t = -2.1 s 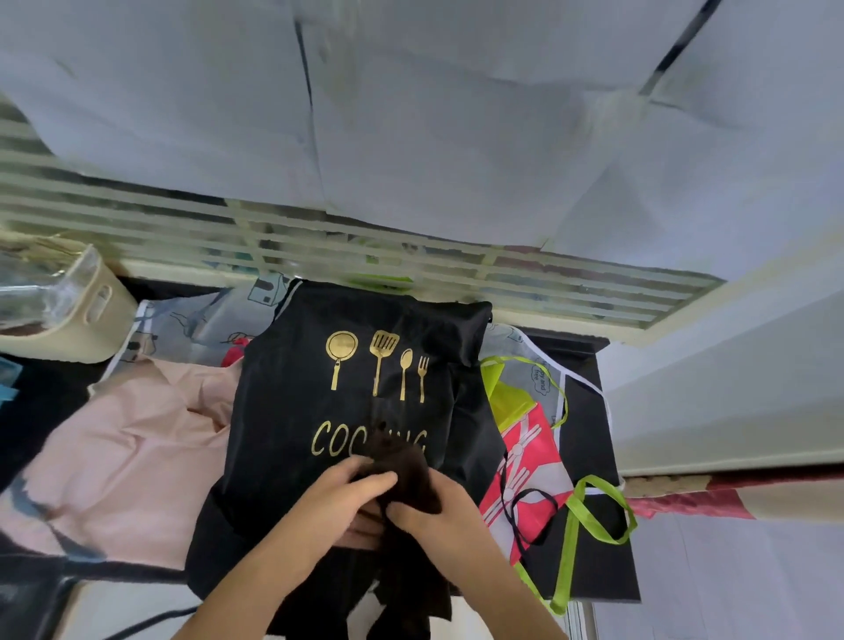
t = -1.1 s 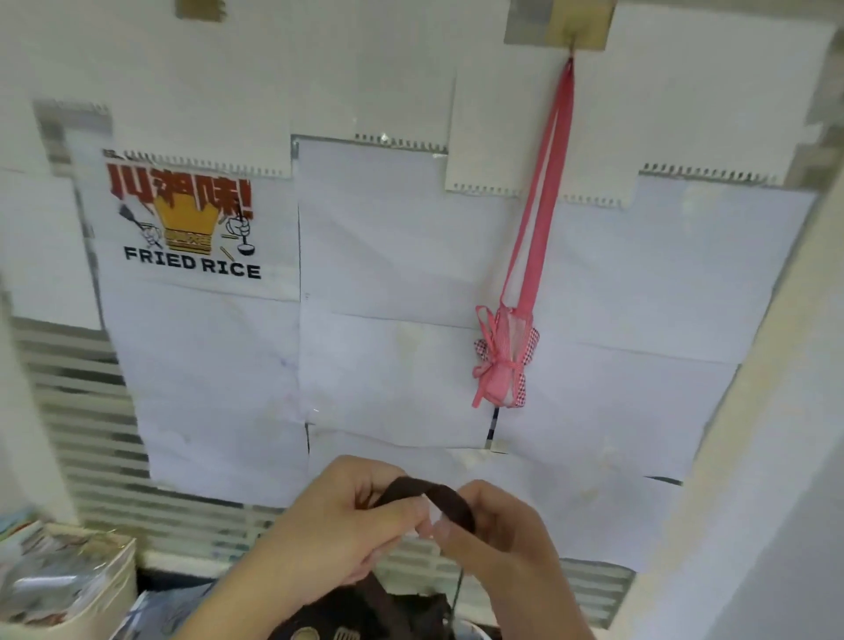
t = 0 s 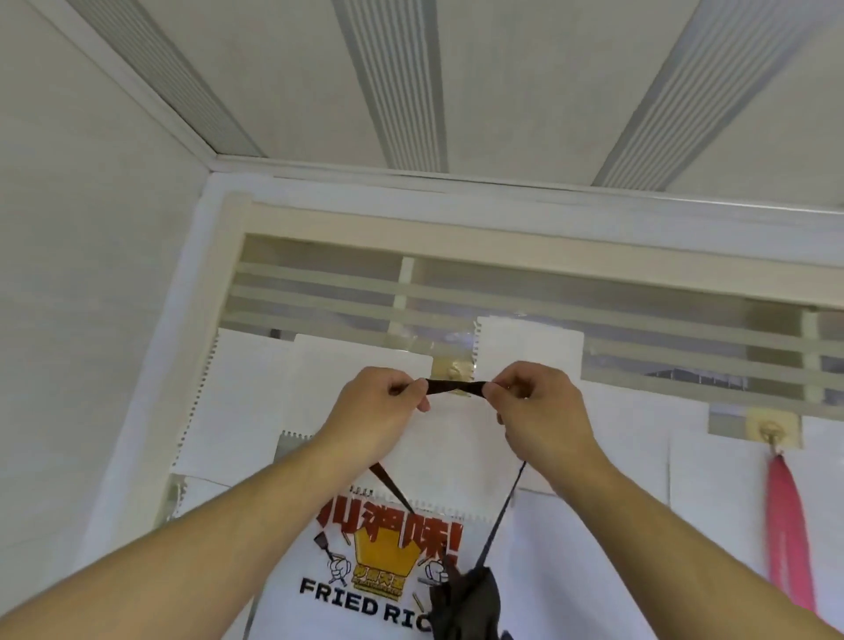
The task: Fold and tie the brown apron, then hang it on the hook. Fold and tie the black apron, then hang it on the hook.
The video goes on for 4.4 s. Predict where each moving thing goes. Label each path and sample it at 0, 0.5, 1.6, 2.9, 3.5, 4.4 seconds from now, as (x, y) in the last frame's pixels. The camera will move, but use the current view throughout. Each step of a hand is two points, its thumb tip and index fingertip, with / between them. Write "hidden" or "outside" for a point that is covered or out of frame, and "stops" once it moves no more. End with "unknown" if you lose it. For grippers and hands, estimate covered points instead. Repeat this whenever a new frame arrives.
brown apron: (466, 607) (481, 572) outside stops
left hand: (423, 376)/(433, 406) (431, 411)/(428, 442) outside outside outside outside
right hand: (488, 385)/(485, 397) (473, 432)/(473, 446) unknown

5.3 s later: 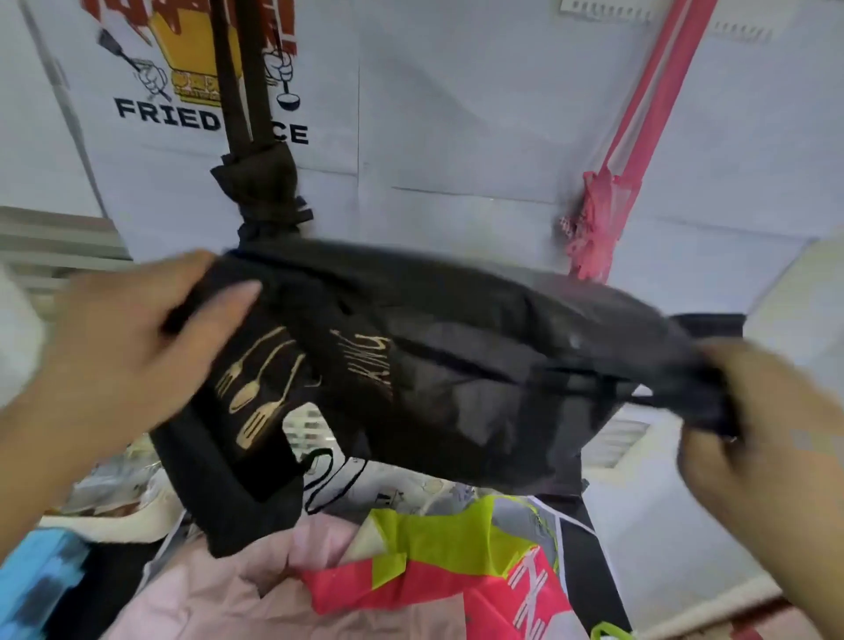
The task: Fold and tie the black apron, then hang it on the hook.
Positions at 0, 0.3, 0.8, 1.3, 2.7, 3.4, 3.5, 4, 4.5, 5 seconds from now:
black apron with gold cooking print: (435, 369) (377, 551) (363, 600) (387, 593) (393, 572) (395, 563) (396, 563) (406, 572) (431, 542) (426, 534)
left hand: (248, 287)/(253, 284) (289, 620)/(291, 624) outside (380, 473)/(382, 472) outside/(409, 628) outside/(404, 624) (353, 636)/(380, 625) (317, 574)/(339, 573) (354, 455)/(371, 461) (372, 447)/(370, 435)
right hand: (684, 421)/(666, 375) outside outside (494, 495)/(489, 489) outside (499, 634)/(498, 620) outside/(507, 622) outside (583, 538)/(585, 541) (559, 476)/(575, 466)

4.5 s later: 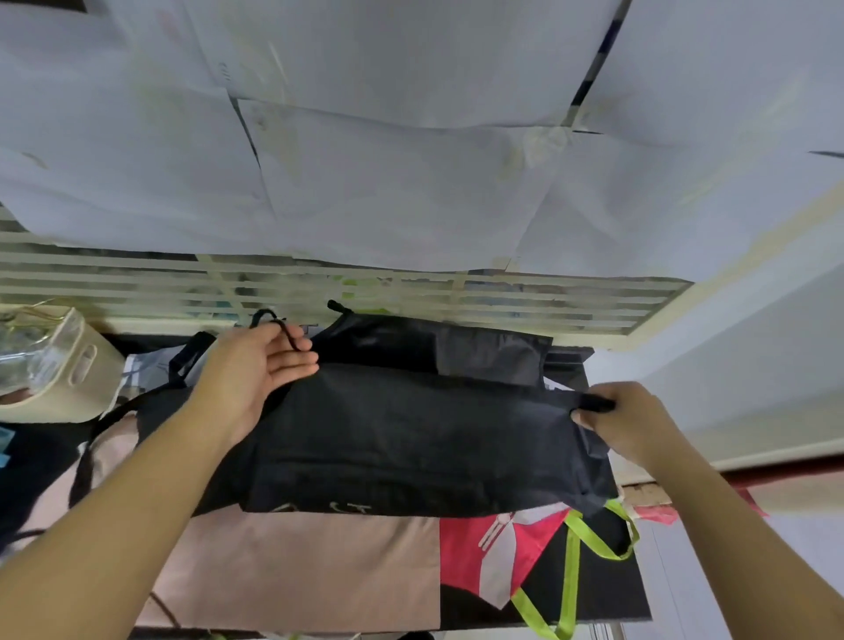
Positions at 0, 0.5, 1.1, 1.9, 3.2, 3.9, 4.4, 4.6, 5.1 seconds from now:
black apron with gold cooking print: (389, 429) (391, 413) (351, 420) (342, 427) (384, 477) (429, 450) (410, 477) (395, 502) (395, 503)
left hand: (277, 330)/(302, 338) (315, 318)/(314, 302) (240, 490)/(248, 509) (136, 492)/(137, 505) (363, 423)/(358, 414) (398, 406)/(382, 379) (354, 442)/(339, 415) (317, 476)/(310, 445) (344, 362)/(354, 369)
right hand: (582, 420)/(584, 425) (560, 347)/(582, 335) (547, 483)/(563, 472) (577, 500)/(578, 495) (463, 415)/(466, 421) (555, 408)/(552, 410) (498, 425)/(496, 420) (493, 433)/(496, 439) (496, 439)/(494, 444)

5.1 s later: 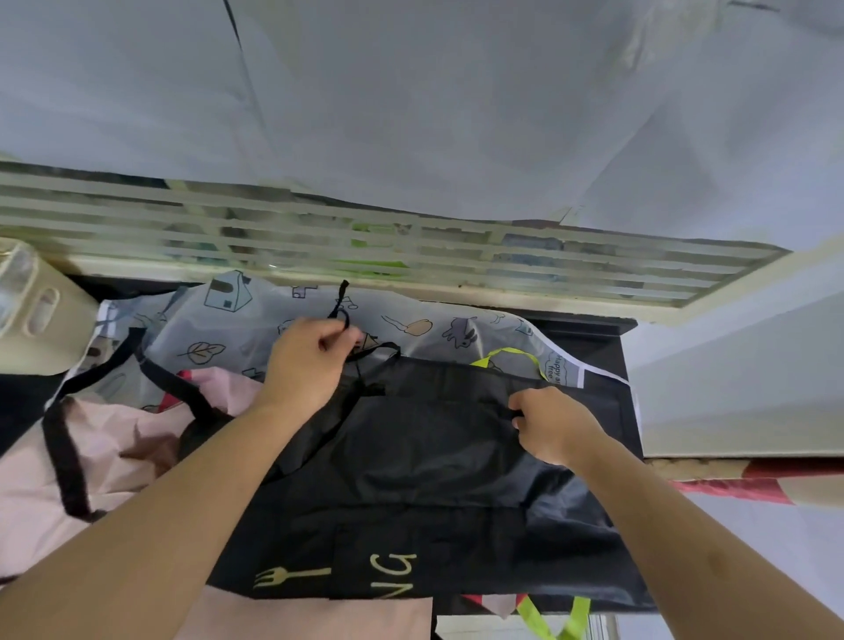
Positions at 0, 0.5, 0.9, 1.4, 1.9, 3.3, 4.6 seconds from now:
black apron with gold cooking print: (409, 488) (419, 483) (421, 465) (432, 453) (435, 460) (442, 473) (425, 457)
left hand: (354, 326)/(365, 334) (393, 421)/(371, 419) (392, 360)/(383, 370) (374, 380)/(358, 388) (371, 395)/(356, 391) (192, 464)/(190, 455) (272, 452)/(284, 480)
right hand: (523, 420)/(522, 426) (530, 403)/(527, 411) (561, 414)/(566, 413) (592, 399)/(602, 397) (454, 468)/(461, 423) (365, 603)/(349, 546) (659, 560)/(656, 563)

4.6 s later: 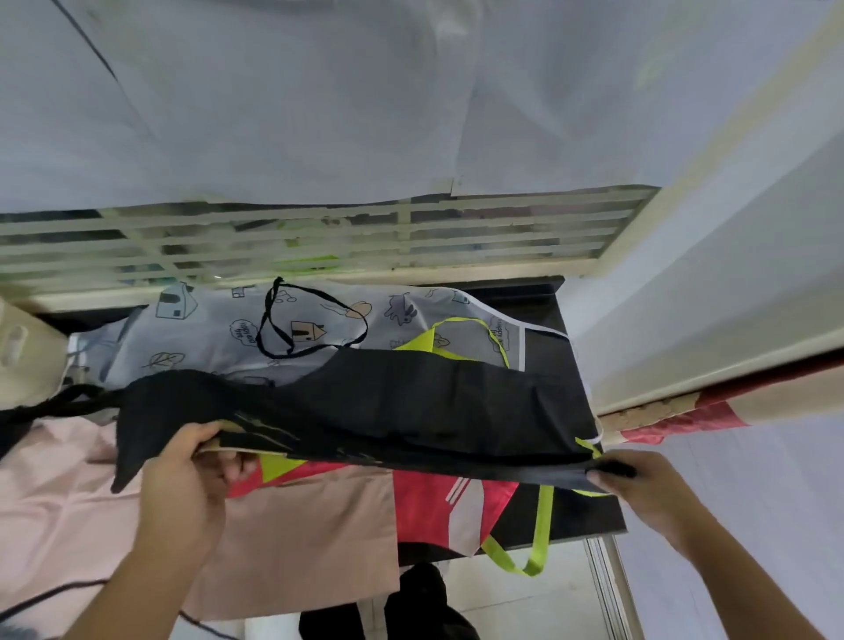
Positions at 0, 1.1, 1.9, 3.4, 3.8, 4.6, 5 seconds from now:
black apron with gold cooking print: (363, 416) (404, 375) (382, 411) (377, 413) (366, 413) (364, 412) (358, 413)
left hand: (220, 427)/(229, 446) (217, 355)/(203, 341) (140, 377)/(136, 396) (277, 526)/(284, 533) (380, 434)/(391, 396) (338, 461)/(335, 413) (337, 453)/(324, 411)
right hand: (594, 478)/(588, 481) (596, 429)/(596, 421) (596, 411)/(593, 423) (392, 458)/(368, 406) (427, 472)/(401, 426) (572, 462)/(597, 459) (572, 456)/(589, 472)

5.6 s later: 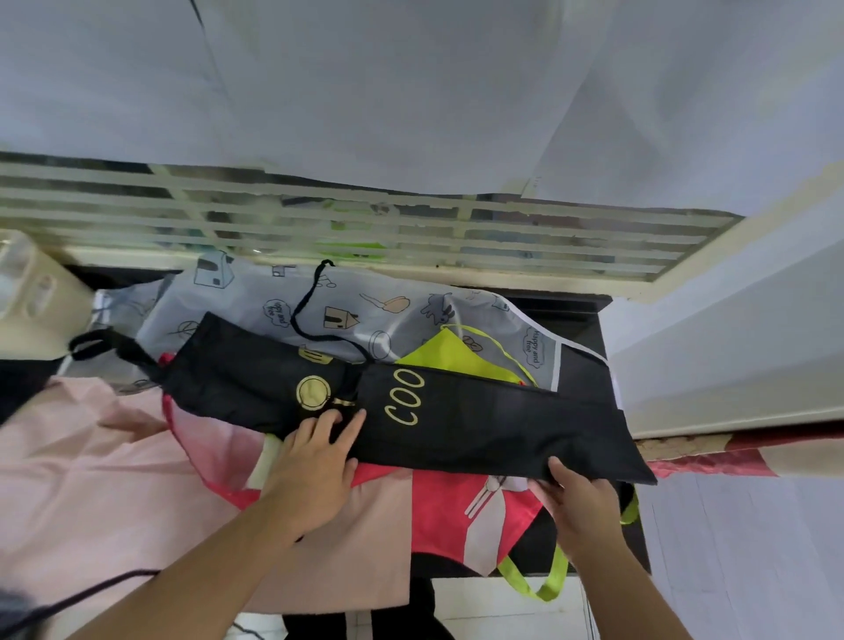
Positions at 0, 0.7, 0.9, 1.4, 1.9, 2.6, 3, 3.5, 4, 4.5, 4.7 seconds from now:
black apron with gold cooking print: (402, 412) (401, 418) (344, 398) (326, 395) (335, 400) (356, 419) (337, 466) (362, 473) (362, 437) (374, 442) (375, 442)
left hand: (360, 452)/(362, 400) (282, 414)/(299, 413) (225, 347)/(276, 376) (215, 373)/(223, 341) (234, 400)/(216, 367) (248, 408)/(237, 421) (215, 453)/(201, 474) (246, 460)/(230, 481) (253, 408)/(235, 423) (338, 432)/(343, 383) (326, 436)/(339, 373)
right hand: (546, 462)/(551, 465) (491, 411)/(497, 430) (306, 466)/(306, 396) (413, 460)/(438, 444) (427, 439)/(424, 437) (443, 437)/(449, 431) (461, 457)/(470, 479) (477, 480)/(485, 500) (470, 448)/(478, 478) (448, 499)/(465, 466) (465, 504)/(468, 471)

